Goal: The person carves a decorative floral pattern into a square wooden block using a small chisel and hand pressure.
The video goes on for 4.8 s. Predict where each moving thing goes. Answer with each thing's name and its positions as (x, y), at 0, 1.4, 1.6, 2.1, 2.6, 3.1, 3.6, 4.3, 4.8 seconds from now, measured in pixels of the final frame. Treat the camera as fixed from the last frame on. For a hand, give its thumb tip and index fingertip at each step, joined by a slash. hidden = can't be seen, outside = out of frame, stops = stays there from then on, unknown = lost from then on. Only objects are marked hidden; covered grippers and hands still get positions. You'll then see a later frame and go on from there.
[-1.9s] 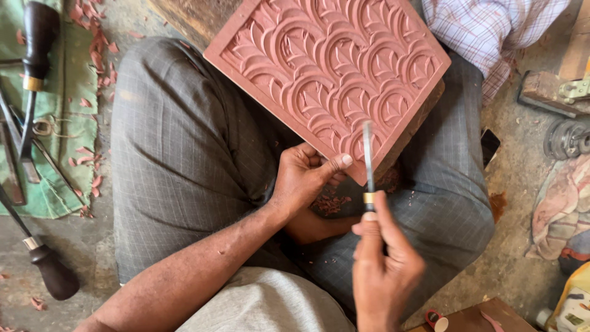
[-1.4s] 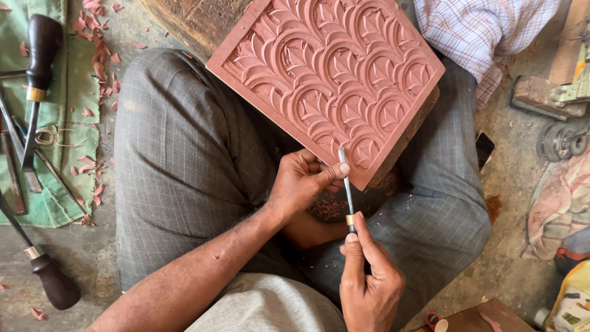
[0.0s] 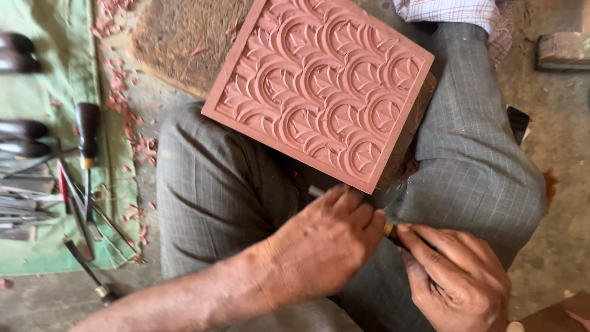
small chisel with dark handle and brass ferrule: (388, 230) (351, 218) (350, 217) (350, 217) (348, 216) stops
square reddish carved wooden block: (319, 83) (337, 64) (336, 65) (335, 65) stops
left hand: (359, 242)/(364, 227) (344, 166)/(339, 156) (343, 166)/(338, 157) (342, 166)/(338, 156) (342, 163)/(338, 155) stops
right hand: (408, 248)/(406, 226) (352, 214)/(349, 177) (352, 214)/(347, 177) (352, 214)/(346, 178) (352, 211)/(344, 178) (351, 208)/(343, 175) (348, 209)/(342, 174) (355, 203)/(345, 172) (354, 206)/(343, 175)

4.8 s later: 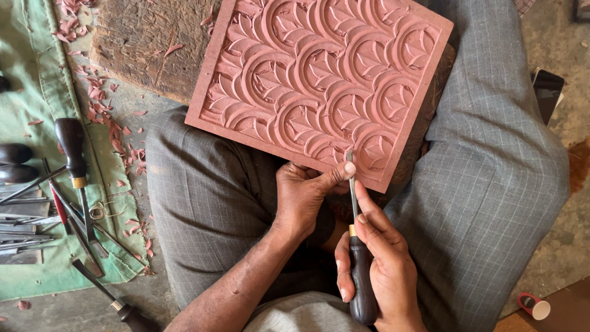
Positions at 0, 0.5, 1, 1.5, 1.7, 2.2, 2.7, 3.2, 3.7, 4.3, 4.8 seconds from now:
small chisel with dark handle and brass ferrule: (355, 230) (356, 226) (358, 222) (368, 228) (362, 227) (365, 225) (377, 218) (412, 213) (422, 173) (411, 164) (413, 162)
square reddish carved wooden block: (320, 71) (318, 72) (316, 72) (319, 71) (318, 71) (321, 71) (325, 71) (321, 61) (300, 56) (287, 59) (288, 59)
left hand: (348, 168)/(343, 162) (349, 163)/(344, 163) (348, 162)/(343, 165) (350, 170)/(341, 164) (348, 168)/(342, 164) (351, 167)/(344, 163) (350, 159)/(347, 160) (312, 133)/(338, 156) (379, 201)/(357, 193) (387, 195)/(378, 138) (386, 191)/(378, 136)
right hand: (365, 220)/(353, 183) (369, 216)/(356, 181) (371, 211)/(356, 177) (380, 221)/(368, 182) (373, 220)/(360, 181) (376, 216)/(361, 177) (392, 210)/(368, 171) (406, 217)/(405, 168) (416, 199)/(426, 159) (415, 182)/(411, 155) (420, 177)/(416, 152)

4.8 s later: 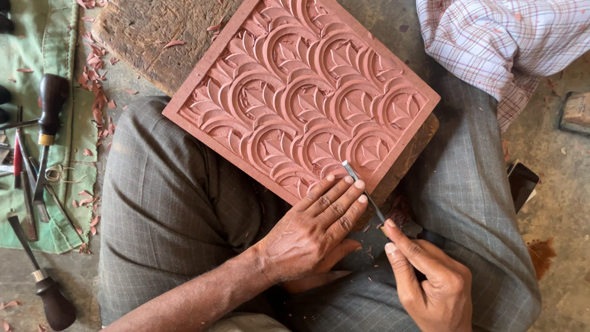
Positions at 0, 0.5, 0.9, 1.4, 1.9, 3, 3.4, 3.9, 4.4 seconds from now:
small chisel with dark handle and brass ferrule: (386, 229) (384, 227) (383, 227) (383, 227) (394, 220) (373, 229) (388, 209) (368, 235) (363, 234)
left hand: (356, 249)/(362, 197) (357, 244)/(362, 193) (357, 243)/(361, 195) (359, 242)/(363, 192) (357, 235)/(359, 190) (358, 231)/(357, 190) (357, 228)/(355, 185) (348, 229)/(358, 198) (348, 227)/(356, 196)
right hand: (390, 244)/(392, 220) (387, 242)/(388, 217) (388, 244)/(389, 219) (384, 241)/(387, 218) (392, 240)/(400, 214) (372, 244)/(376, 219) (386, 232)/(395, 204) (365, 255)/(372, 229) (360, 255)/(365, 228)

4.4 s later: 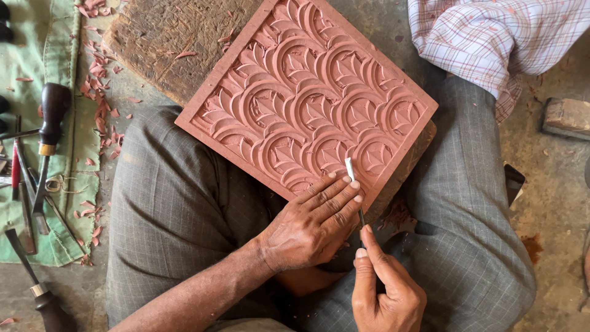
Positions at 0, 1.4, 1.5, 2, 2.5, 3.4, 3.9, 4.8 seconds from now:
small chisel with dark handle and brass ferrule: (364, 233) (359, 234) (357, 232) (358, 230) (353, 224) (357, 229) (358, 222) (361, 225)
left hand: (350, 227)/(359, 196) (343, 221)/(360, 191) (343, 221)/(360, 190) (344, 219)/(359, 188) (341, 219)/(355, 182) (336, 215)/(362, 191) (333, 212)/(363, 184) (332, 215)/(364, 183)
right hand: (360, 253)/(366, 227) (353, 251)/(362, 228) (352, 249)/(362, 227) (353, 248)/(363, 224) (352, 242)/(363, 215) (353, 248)/(362, 222) (358, 240)/(369, 212) (359, 242)/(367, 214)

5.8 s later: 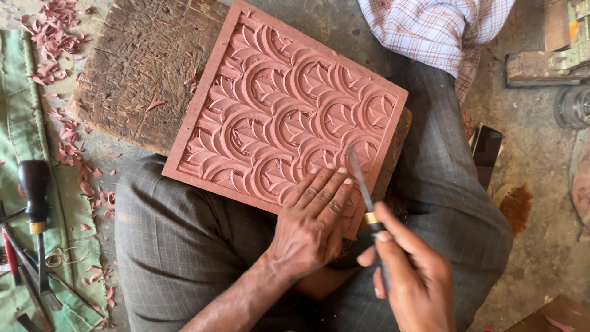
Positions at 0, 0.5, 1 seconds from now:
small chisel with dark handle and brass ferrule: (372, 218) (402, 233) (406, 235)
left hand: (339, 215)/(349, 176) (349, 199)/(341, 182) (339, 188)/(336, 182)
right hand: (385, 238)/(381, 207) (410, 253)/(407, 227) (412, 255)/(413, 228)

